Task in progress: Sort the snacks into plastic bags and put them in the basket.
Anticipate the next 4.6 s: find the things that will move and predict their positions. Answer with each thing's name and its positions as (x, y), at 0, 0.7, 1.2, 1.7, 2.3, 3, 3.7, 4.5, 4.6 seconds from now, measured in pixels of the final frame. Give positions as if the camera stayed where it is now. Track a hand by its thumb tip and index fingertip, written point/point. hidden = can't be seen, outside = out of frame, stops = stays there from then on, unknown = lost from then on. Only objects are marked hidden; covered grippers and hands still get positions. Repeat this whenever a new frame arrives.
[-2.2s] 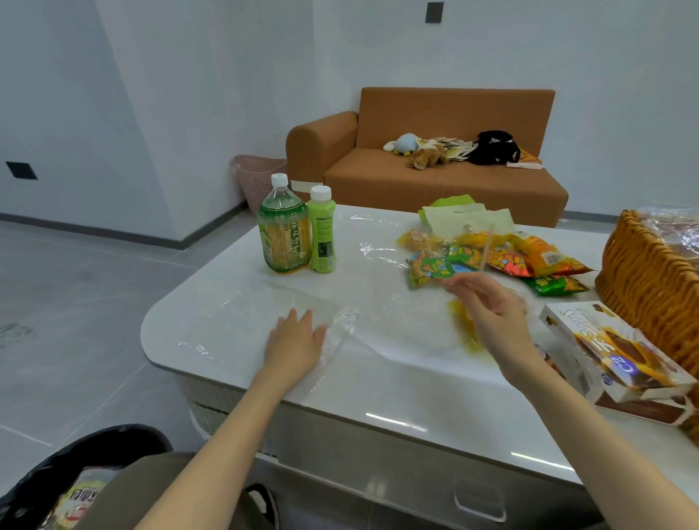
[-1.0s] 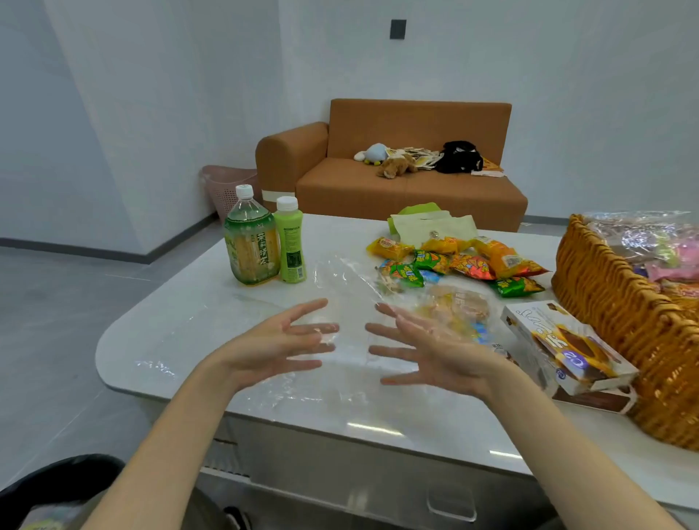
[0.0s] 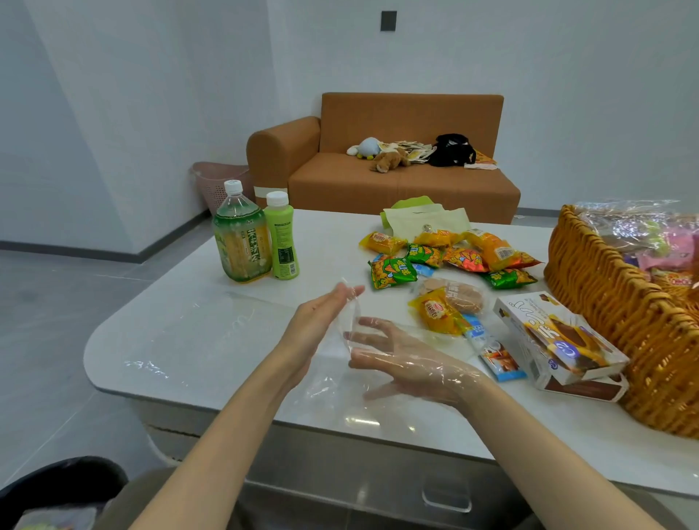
clear plastic bag: (377, 350) (365, 307) (352, 312) (354, 304) (361, 302) (352, 318) (318, 435) (312, 377) (311, 359)
green snack packet: (392, 272) (392, 272) (392, 272) (405, 251) (391, 267) (400, 248) (368, 328) (376, 306) (391, 277)
green snack packet: (424, 256) (424, 256) (424, 256) (424, 256) (424, 256) (417, 243) (403, 326) (410, 344) (420, 318)
left hand: (347, 282)/(367, 287) (278, 248)/(294, 247) (314, 242)/(320, 249) (322, 236)/(332, 241) (328, 237)/(340, 242) (296, 238)/(311, 246) (302, 315)/(315, 330) (260, 271)/(277, 283) (250, 267)/(266, 278)
right hand: (348, 360)/(348, 322) (433, 271)/(438, 259) (402, 260)/(414, 257) (410, 244)/(416, 246) (391, 261)/(403, 258) (419, 237)/(438, 247) (404, 291)/(411, 295) (392, 287)/(400, 293) (422, 260)/(429, 268)

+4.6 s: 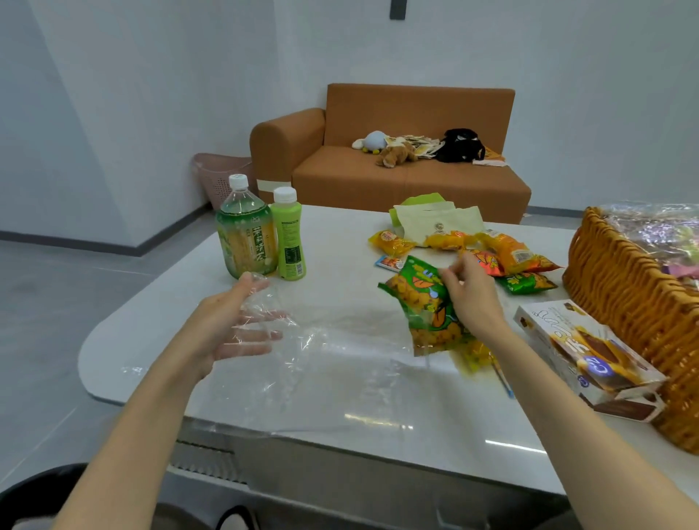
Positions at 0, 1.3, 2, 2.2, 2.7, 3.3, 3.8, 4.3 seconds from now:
clear plastic bag: (322, 372) (360, 362) (353, 363) (349, 363) (360, 369) (359, 340) (364, 332) (361, 348)
green snack packet: (413, 286) (408, 369) (408, 369) (408, 369) (408, 369) (358, 358) (339, 343) (320, 365)
green snack packet: (435, 326) (469, 341) (420, 331) (389, 346) (369, 361) (359, 316) (387, 334) (373, 369)
left hand: (258, 271)/(275, 283) (293, 294)/(305, 301) (293, 294)/(308, 305) (296, 295)/(308, 310) (319, 291)/(335, 304) (331, 291)/(348, 315) (352, 299)/(368, 321) (337, 317)/(342, 321)
right hand: (441, 265)/(447, 274) (501, 305)/(481, 301) (448, 325)/(433, 316) (414, 334)/(407, 327) (385, 358)/(388, 369) (377, 358)/(368, 344) (398, 342)/(394, 347) (385, 399)/(384, 371)

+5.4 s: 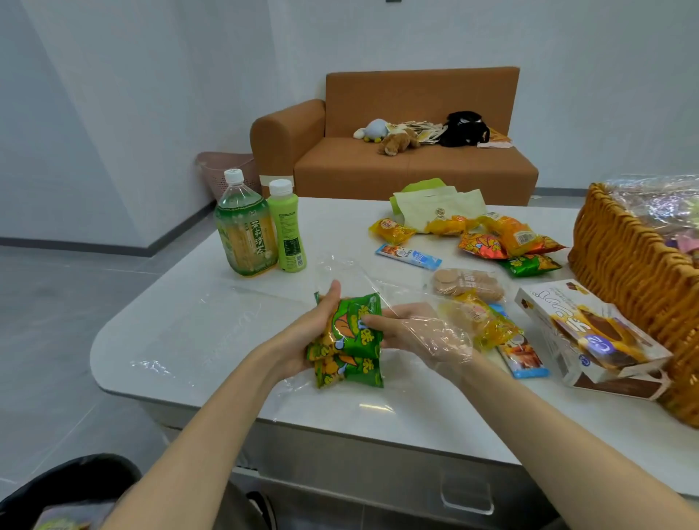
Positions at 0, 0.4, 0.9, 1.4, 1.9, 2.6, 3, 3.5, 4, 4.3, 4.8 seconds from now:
clear plastic bag: (377, 328) (372, 326) (376, 330) (389, 329) (398, 339) (398, 339) (398, 339) (398, 339) (398, 339) (394, 336) (383, 332)
green snack packet: (349, 369) (338, 360) (333, 367) (337, 367) (338, 360) stops
red snack packet: (482, 245) (482, 245) (482, 245) (482, 245) (482, 245) (470, 240) (444, 234) (381, 281) (440, 291) (489, 335) (423, 309)
yellow wrapped cake: (449, 225) (449, 225) (449, 225) (449, 225) (449, 225) (449, 225) (421, 232) (434, 246) stops
left hand: (343, 282)/(368, 317) (345, 288)/(344, 306) (346, 291)/(341, 310) (350, 292)/(347, 309) (368, 288)/(370, 269) (406, 294)/(400, 278) (391, 253)/(389, 251) (365, 273)/(367, 280) (356, 282)/(359, 287) (341, 299)/(341, 289) (341, 312)/(333, 286)
right hand: (362, 321)/(362, 325) (370, 348)/(370, 347) (367, 353)/(353, 362) (379, 345)/(369, 353) (478, 263)/(477, 252) (483, 250)/(478, 246) (472, 244)/(449, 225) (406, 308)/(376, 282) (436, 283)/(445, 272) (484, 317)/(495, 315) (436, 311)/(432, 310)

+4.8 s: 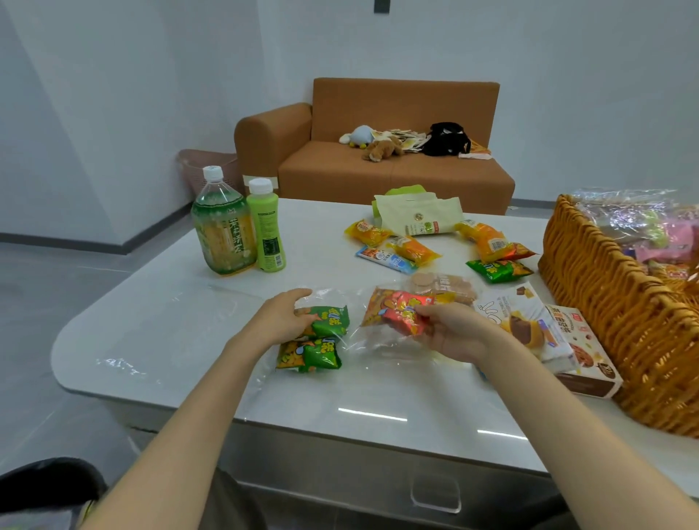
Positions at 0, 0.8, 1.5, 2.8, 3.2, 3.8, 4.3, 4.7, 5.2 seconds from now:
clear plastic bag: (360, 333) (359, 326) (356, 335) (362, 338) (362, 338) (359, 328) (378, 331) (378, 334) (373, 341)
green snack packet: (309, 354) (315, 355) (325, 357) (331, 366) (330, 363) (331, 361) (346, 367) (339, 371) (338, 376)
green snack packet: (325, 321) (328, 320) (327, 322) (341, 342) (340, 334) (328, 329) (347, 335) (338, 336) (341, 340)
red snack packet: (399, 310) (371, 301) (363, 310) (339, 304) (337, 301) (334, 288) (348, 296) (345, 297) (337, 301)
left hand: (318, 311)/(311, 286) (328, 341)/(311, 283) (326, 349)/(317, 292) (338, 335)/(299, 284) (323, 330)/(334, 315) (341, 289)/(337, 299) (361, 297)/(331, 292) (359, 307)/(347, 305) (363, 313)/(338, 304)
right hand: (411, 313)/(408, 312) (390, 293)/(379, 297) (364, 307)/(362, 308) (355, 319)/(353, 323) (356, 315)/(367, 335) (347, 307)/(338, 307) (366, 298)/(364, 319) (366, 307)/(361, 301) (370, 314)/(363, 308)

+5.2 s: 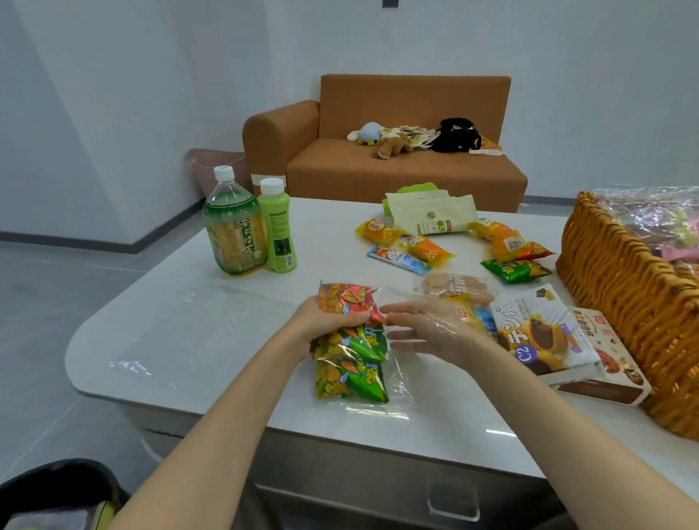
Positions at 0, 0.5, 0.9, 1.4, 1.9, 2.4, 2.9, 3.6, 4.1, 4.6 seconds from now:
red snack packet: (349, 303) (332, 308) stops
red snack packet: (533, 251) (533, 251) (533, 251) (533, 251) (533, 251) (533, 251) (496, 248) (469, 225) (374, 274) (353, 322)
green snack packet: (516, 270) (516, 270) (516, 270) (516, 270) (497, 262) (482, 255) (499, 234) (485, 214) (401, 295) (477, 309)
left hand: (377, 316)/(350, 306) (362, 312)/(357, 292) (396, 316)/(388, 299) (412, 293)/(408, 277) (402, 268)/(401, 251) (405, 267)/(405, 251) (408, 260)/(408, 239) (415, 255)/(415, 243) (381, 272)/(386, 294) (340, 278)/(339, 291)
right hand: (384, 317)/(377, 310) (451, 289)/(441, 288) (465, 289)/(458, 286) (494, 274)/(537, 248) (471, 258)/(500, 236) (496, 273)/(502, 265) (494, 246)/(515, 230) (475, 239)/(484, 212) (381, 324)/(390, 260) (451, 256)/(471, 267)

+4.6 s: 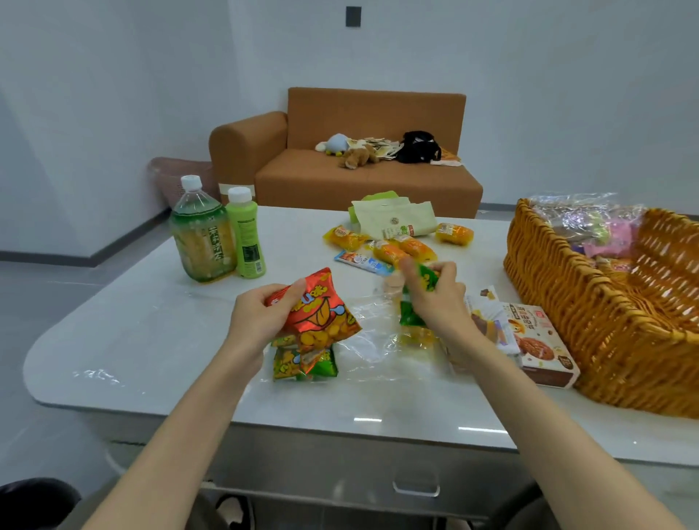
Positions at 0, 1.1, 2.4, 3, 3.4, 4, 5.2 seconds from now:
clear plastic bag: (366, 344) (366, 344) (366, 344) (354, 331) (345, 328) (332, 342) (347, 353)
red snack packet: (315, 314) (314, 373) (281, 365) (275, 368) (272, 368) (291, 332) (406, 308)
green snack packet: (417, 295) (366, 328) (432, 318) (382, 316) (353, 308) (341, 319) (344, 325)
left hand: (304, 277)/(304, 290) (328, 323)/(330, 318) (292, 318)/(289, 311) (290, 322)/(288, 311) (286, 320)/(284, 307) (291, 290)/(293, 283) (351, 297)/(352, 296)
right hand: (402, 254)/(422, 265) (371, 325)/(379, 289) (448, 291)/(454, 292) (397, 319)/(398, 312) (367, 317)/(360, 318) (346, 333)/(344, 316) (421, 290)/(418, 295)

